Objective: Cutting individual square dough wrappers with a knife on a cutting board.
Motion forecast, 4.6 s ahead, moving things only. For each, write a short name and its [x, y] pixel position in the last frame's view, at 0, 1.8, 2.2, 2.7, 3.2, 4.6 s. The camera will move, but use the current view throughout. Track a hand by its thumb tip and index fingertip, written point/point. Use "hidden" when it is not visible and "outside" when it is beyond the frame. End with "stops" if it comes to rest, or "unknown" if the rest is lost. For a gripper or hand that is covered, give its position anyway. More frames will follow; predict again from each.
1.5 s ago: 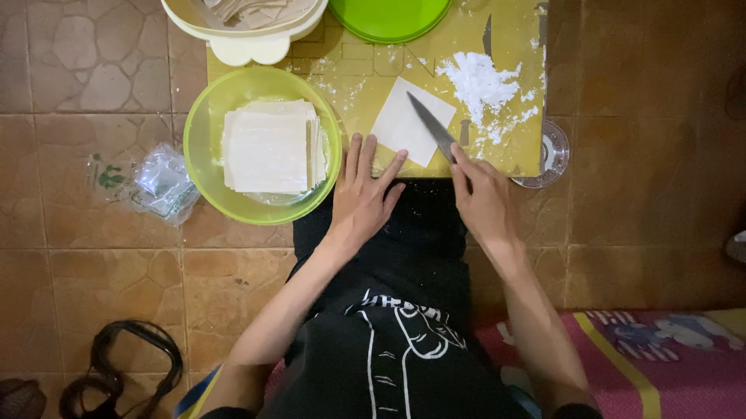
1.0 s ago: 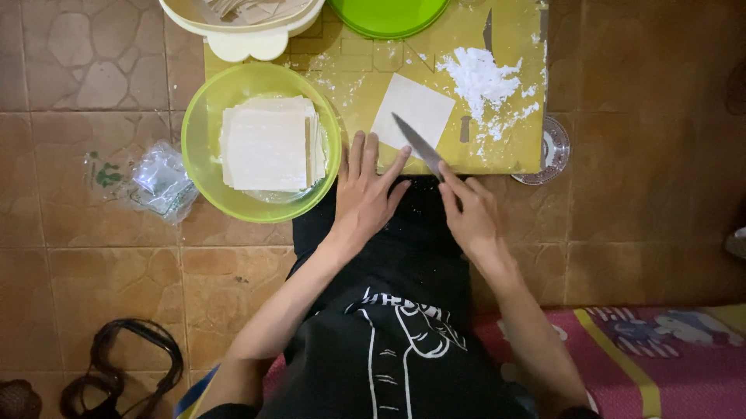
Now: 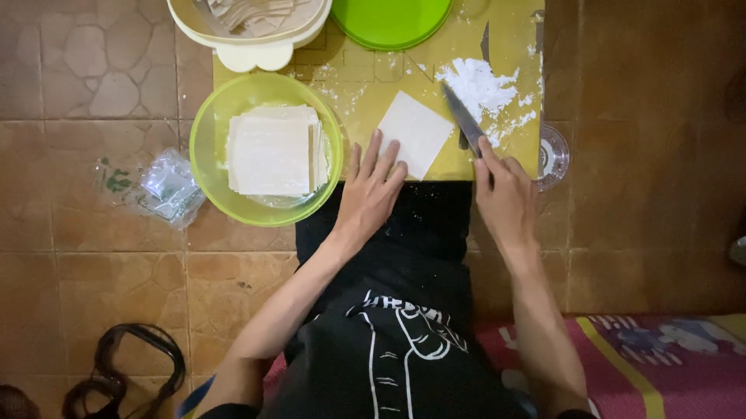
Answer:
kitchen knife with wooden handle: [470, 129] hidden [451, 139] [451, 139] [451, 139] [452, 119]
square dough wrapper: [413, 134] outside hidden hidden hidden hidden
square dough wrapper: [272, 155] [272, 155] [274, 146] [274, 147] [258, 147] [400, 135]
left hand: [404, 177]/[403, 166] [199, 28]/[200, 29] [252, 163]/[237, 140] [258, 167]/[232, 144] [234, 158]/[189, 123] [412, 187]/[403, 152]
right hand: [479, 164]/[481, 142] [244, 1]/[253, 13] [291, 146]/[291, 120] [294, 137]/[293, 124] [275, 121]/[272, 107] [457, 158]/[454, 131]

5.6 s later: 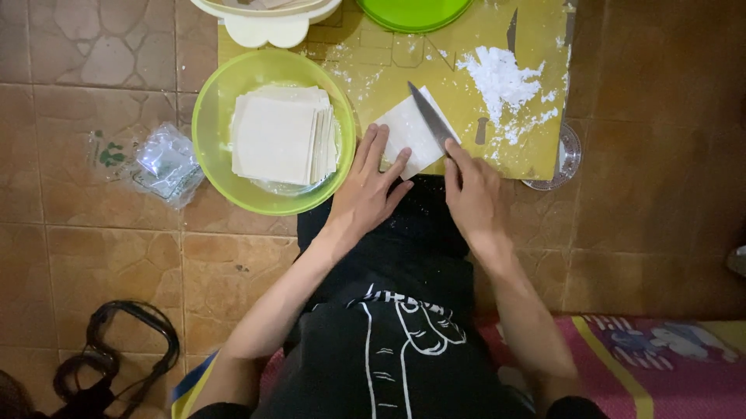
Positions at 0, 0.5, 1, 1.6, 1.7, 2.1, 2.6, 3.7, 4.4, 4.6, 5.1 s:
kitchen knife with wooden handle: [443, 134] [448, 131] [454, 136] [447, 150] [446, 148] [458, 144] [471, 140] [443, 158] [455, 145] [470, 136] [440, 142]
right hand: [442, 166]/[442, 148] [448, 162]/[448, 144] [459, 168]/[457, 150] [448, 177]/[448, 157] [447, 176]/[446, 156] [459, 171]/[457, 152] [470, 171]/[470, 152] [451, 184]/[449, 162] [458, 174]/[457, 154] [469, 167]/[472, 148] [441, 176]/[439, 155]

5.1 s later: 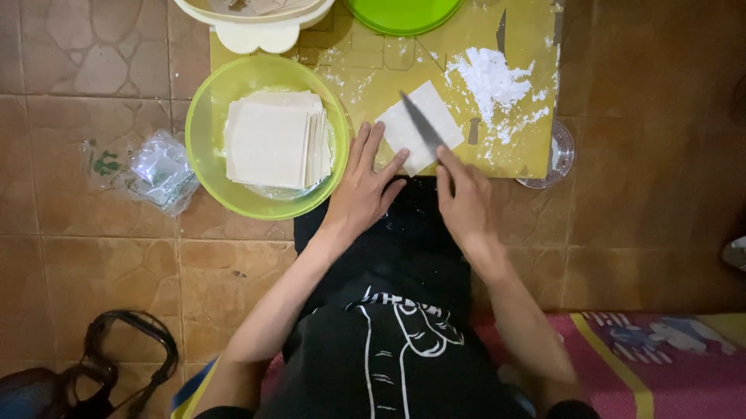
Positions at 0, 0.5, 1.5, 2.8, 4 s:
kitchen knife with wooden handle: [434, 142] [444, 135] [464, 126] [456, 148] [454, 155]
left hand: [407, 178]/[407, 153] [406, 177]/[407, 151] [405, 179]/[408, 151] [408, 188]/[417, 159] [405, 193]/[421, 167]
right hand: [435, 176]/[433, 155] [443, 165]/[443, 145] [463, 156]/[464, 138] [460, 179]/[460, 159] [457, 193]/[454, 172]

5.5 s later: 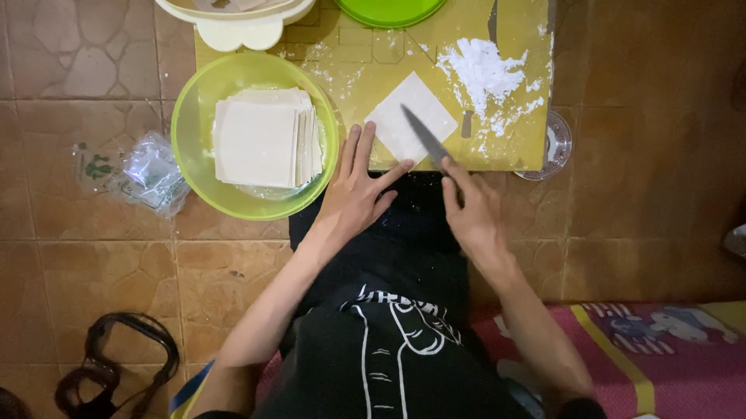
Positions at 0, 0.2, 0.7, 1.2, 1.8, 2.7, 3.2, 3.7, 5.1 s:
kitchen knife with wooden handle: [437, 152] [439, 149] [410, 162] [432, 145] [444, 139] [455, 136] [429, 142] [437, 137] [418, 150]
right hand: [448, 182]/[444, 161] [451, 177]/[448, 156] [423, 187]/[417, 167] [436, 176]/[434, 156] [440, 177]/[438, 156] [458, 166]/[457, 147] [440, 169]/[438, 150] [443, 165]/[441, 146] [429, 172]/[424, 153]

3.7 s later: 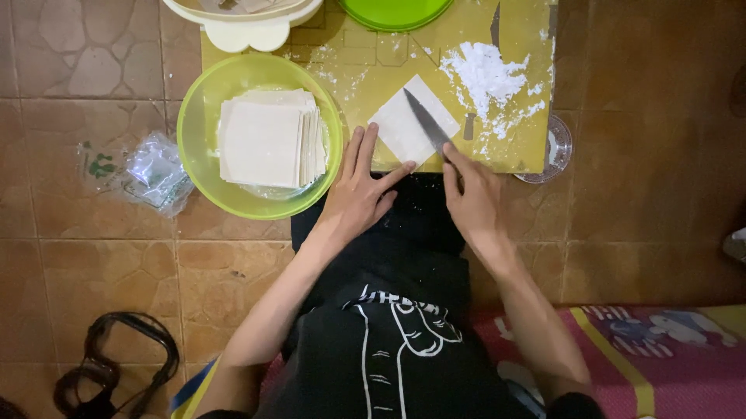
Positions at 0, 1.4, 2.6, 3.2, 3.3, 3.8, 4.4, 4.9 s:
kitchen knife with wooden handle: [439, 139] [421, 151] [424, 133] [448, 118] [454, 119] [516, 132] [505, 138] [423, 155]
square dough wrapper: [414, 122] [415, 122] [414, 122] [413, 122] [415, 123] [415, 143] [408, 119] [390, 131]
left hand: [395, 190]/[413, 164] [393, 190]/[411, 165] [392, 190]/[411, 164] [392, 192]/[411, 165] [393, 192]/[412, 164] [415, 172]/[419, 162] [396, 164]/[392, 121] [410, 191]/[403, 155]
right hand: [445, 166]/[444, 148] [432, 173]/[427, 155] [432, 157]/[428, 140] [450, 145]/[448, 129] [458, 142]/[458, 125] [523, 167]/[518, 148] [511, 172]/[505, 151] [433, 182]/[431, 162]

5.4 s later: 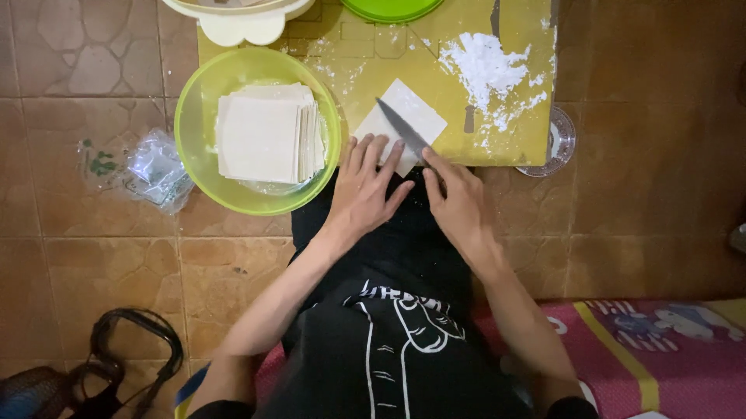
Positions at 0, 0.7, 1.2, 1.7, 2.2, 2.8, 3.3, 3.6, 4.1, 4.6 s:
kitchen knife with wooden handle: [418, 145] [432, 133] [437, 127] [414, 140] [424, 133] [438, 124] [430, 144] [437, 140] stops
right hand: [427, 170]/[423, 151] [437, 164]/[436, 145] [438, 155]/[436, 139] [424, 165]/[423, 146] [431, 160]/[429, 140] [441, 151]/[441, 132] [439, 173]/[437, 152] [446, 169]/[443, 150] stops

